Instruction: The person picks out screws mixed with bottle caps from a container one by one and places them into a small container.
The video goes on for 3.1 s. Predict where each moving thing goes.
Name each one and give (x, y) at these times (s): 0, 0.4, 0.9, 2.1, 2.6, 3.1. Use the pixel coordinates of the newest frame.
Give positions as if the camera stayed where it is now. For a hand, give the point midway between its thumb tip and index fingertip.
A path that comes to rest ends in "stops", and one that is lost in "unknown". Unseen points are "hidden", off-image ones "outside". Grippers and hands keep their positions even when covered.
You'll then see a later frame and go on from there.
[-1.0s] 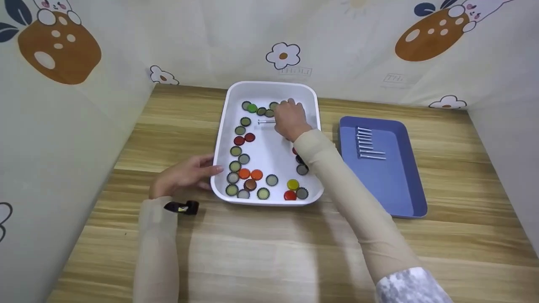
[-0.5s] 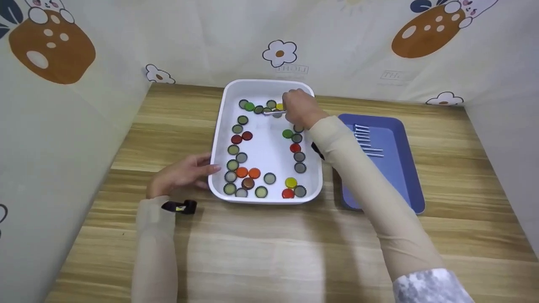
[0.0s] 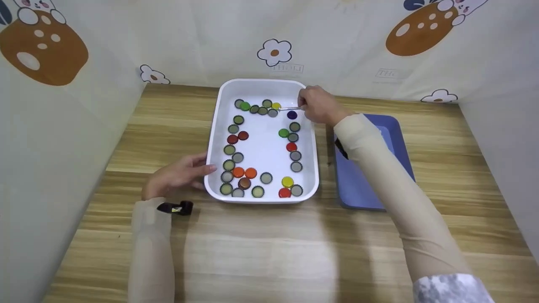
long silver screw: (290, 109) (305, 111) (322, 119) (361, 151) (366, 155) (365, 157)
right hand: (300, 110) (316, 114) (331, 122) (369, 154) (374, 158) (372, 159)

